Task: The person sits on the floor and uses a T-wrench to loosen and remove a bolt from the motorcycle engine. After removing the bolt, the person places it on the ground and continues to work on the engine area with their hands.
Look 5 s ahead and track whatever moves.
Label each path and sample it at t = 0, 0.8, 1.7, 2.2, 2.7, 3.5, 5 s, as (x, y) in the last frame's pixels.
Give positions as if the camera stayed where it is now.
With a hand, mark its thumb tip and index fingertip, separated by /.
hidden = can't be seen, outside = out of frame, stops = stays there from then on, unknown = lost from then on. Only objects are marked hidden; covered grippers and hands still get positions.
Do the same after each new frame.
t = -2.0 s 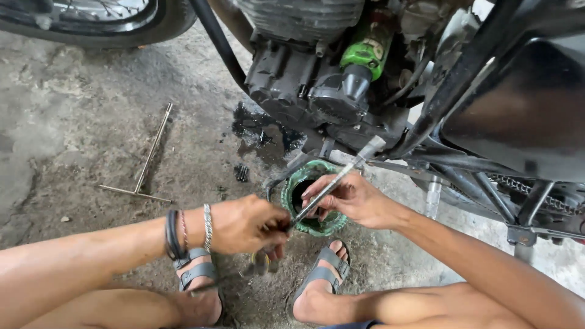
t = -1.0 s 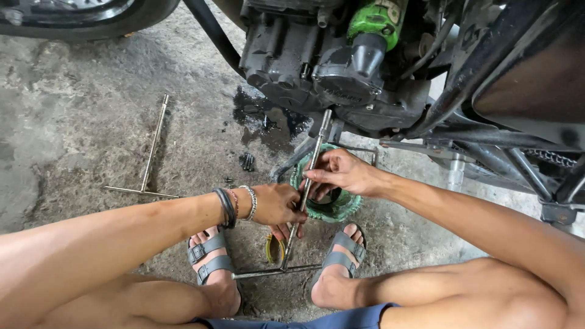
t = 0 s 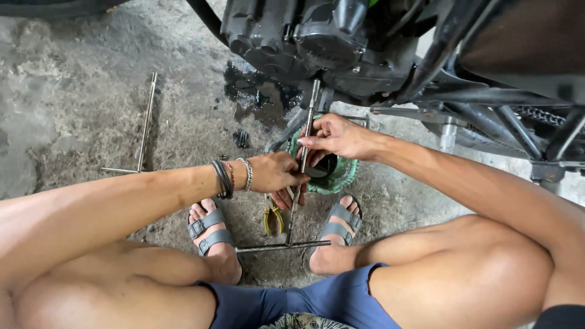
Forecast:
metal T-handle socket wrench: (303, 166) (299, 166) (302, 161) (300, 163) (311, 158) (297, 168) (281, 160)
left hand: (308, 181)/(301, 193) (304, 176)/(297, 182) (311, 179)/(302, 167) (307, 171)/(299, 156) (310, 165)/(298, 151) (306, 156)/(311, 170) (286, 162)/(287, 153)
right hand: (301, 144)/(300, 146) (298, 144)/(294, 143) (296, 134)/(297, 130) (297, 131)/(299, 126) (293, 127)/(298, 129) (296, 127)/(294, 123) (325, 86)/(303, 87)

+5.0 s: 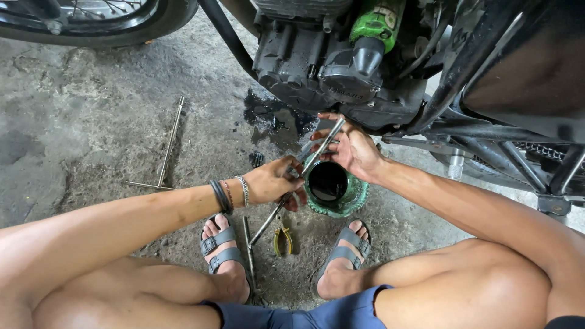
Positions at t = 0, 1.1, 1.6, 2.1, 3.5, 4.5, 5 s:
metal T-handle socket wrench: (296, 181) (268, 168) (258, 173) (274, 176) (311, 163) (319, 222) (309, 215)
long engine bolt: hidden (330, 119) (302, 168) (298, 173) (339, 159) (245, 157) hidden
left hand: (301, 183)/(303, 174) (274, 175)/(277, 172) (275, 162)/(280, 169) (293, 171)/(292, 173) (337, 171)/(334, 178) (243, 161)/(242, 162) (247, 154)/(245, 154)
right hand: (339, 116)/(320, 115) (330, 126)/(316, 129) (314, 171)/(311, 184) (301, 179)/(299, 192) (281, 224)/(279, 220) (351, 225)/(355, 225) (344, 210)/(343, 213)

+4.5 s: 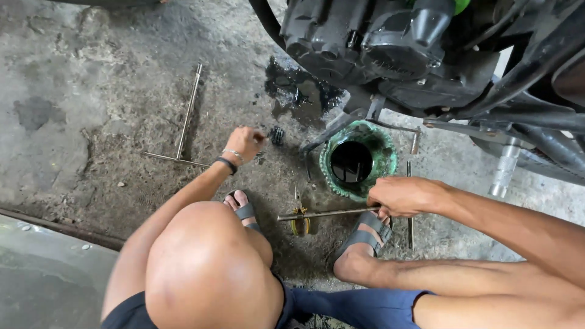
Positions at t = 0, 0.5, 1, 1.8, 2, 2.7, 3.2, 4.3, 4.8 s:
metal T-handle socket wrench: (344, 212) (333, 204) (335, 203) (334, 201) (335, 201) (340, 197) (385, 147) (373, 215) (369, 209)
long engine bolt: (266, 136) hidden hidden hidden hidden (278, 112) (259, 99) (311, 185) (317, 195)
left hand: (264, 140)/(262, 141) (268, 132)/(266, 132) (268, 143)/(274, 123) (271, 149)/(275, 124) (271, 147)/(276, 124) (274, 124)/(261, 95) (235, 129)/(251, 71) (311, 200)/(303, 172) (311, 208)/(307, 174)
right hand: (379, 218)/(384, 218) (373, 202)/(371, 204) (370, 203)/(374, 204) (372, 204)/(375, 202) (372, 202)/(372, 200) (382, 204)/(381, 204) (390, 193)/(390, 199) (407, 226)/(402, 217) (406, 221)/(405, 217)

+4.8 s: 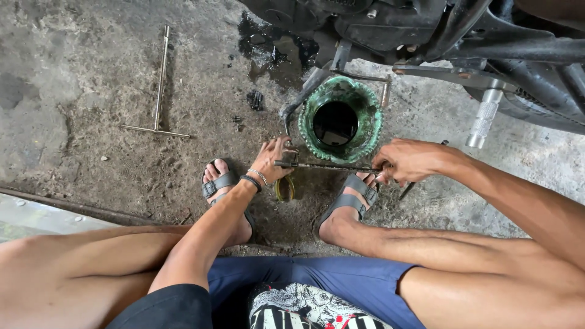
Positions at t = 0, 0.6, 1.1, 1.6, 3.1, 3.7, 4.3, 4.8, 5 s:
metal T-handle socket wrench: (344, 168) (346, 166) (341, 166) (314, 160) (317, 157) (316, 159) (315, 161) (326, 175) (323, 173)
long engine bolt: hidden hidden hidden hidden (234, 18) (230, 12) (285, 45) (317, 54) (303, 36)
left hand: (294, 172)/(288, 137) (296, 171)/(292, 133) (265, 32)/(248, 10) outside (240, 39)/(230, 34) (230, 27)/(221, 25) (284, 62)/(277, 60) (315, 69)/(309, 67) (301, 56)/(295, 54)
right hand: (380, 179)/(382, 175) (381, 178)/(383, 176) (373, 181)/(376, 171) (347, 183)/(359, 188) (349, 185)/(356, 188) (351, 184)/(356, 188) (350, 190)/(356, 192) (369, 192)/(378, 194) (366, 192)/(374, 193)

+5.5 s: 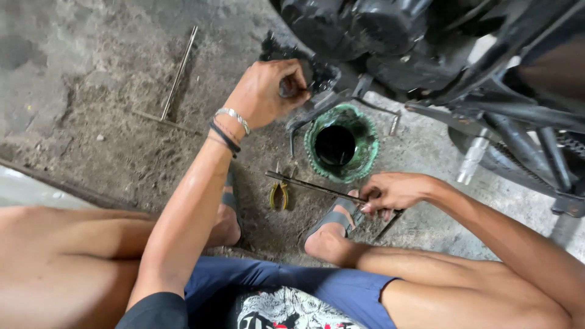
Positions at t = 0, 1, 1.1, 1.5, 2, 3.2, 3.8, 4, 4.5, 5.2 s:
metal T-handle socket wrench: (327, 191) (326, 210) (324, 209) (327, 209) (327, 208) (332, 207) (319, 190) (324, 146) (343, 142) (336, 144)
long engine bolt: (300, 104) (256, 145) (257, 145) (289, 171) (290, 176) hidden hidden hidden hidden hidden
left hand: (307, 97)/(301, 94) (258, 147)/(260, 141) (259, 147)/(256, 139) (291, 174)/(289, 168) (289, 181)/(287, 177) (290, 181)/(288, 176) (289, 181)/(285, 178) (289, 180)/(287, 177) stops
right hand: (362, 212)/(372, 216) (361, 210)/(366, 210) (361, 209)/(366, 210) (361, 216)/(367, 217) (362, 214)/(367, 214) (365, 218)/(373, 219) (354, 213)/(363, 216) (336, 191)/(342, 202) (332, 183)/(331, 192) (332, 186)/(329, 194)

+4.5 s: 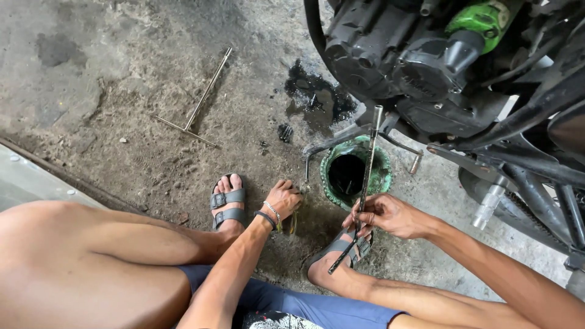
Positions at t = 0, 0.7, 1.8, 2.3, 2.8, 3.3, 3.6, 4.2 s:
metal T-handle socket wrench: (367, 177) (359, 178) (351, 183) (342, 172) (345, 169) (348, 170) (354, 173) (354, 182)
left hand: (300, 204)/(297, 201) (302, 202)/(300, 198) (363, 57)/(339, 58) (365, 71)/(340, 62) (357, 67)/(335, 64) (358, 68)/(333, 82) (352, 62)/(341, 72) (350, 59)/(308, 75)
right hand: (352, 216)/(349, 224) (351, 219)/(347, 226) (351, 224)/(352, 231) (339, 215)/(346, 220) (341, 214)/(349, 221) (342, 213)/(342, 222) (347, 215)/(348, 225) (351, 219)/(347, 226)

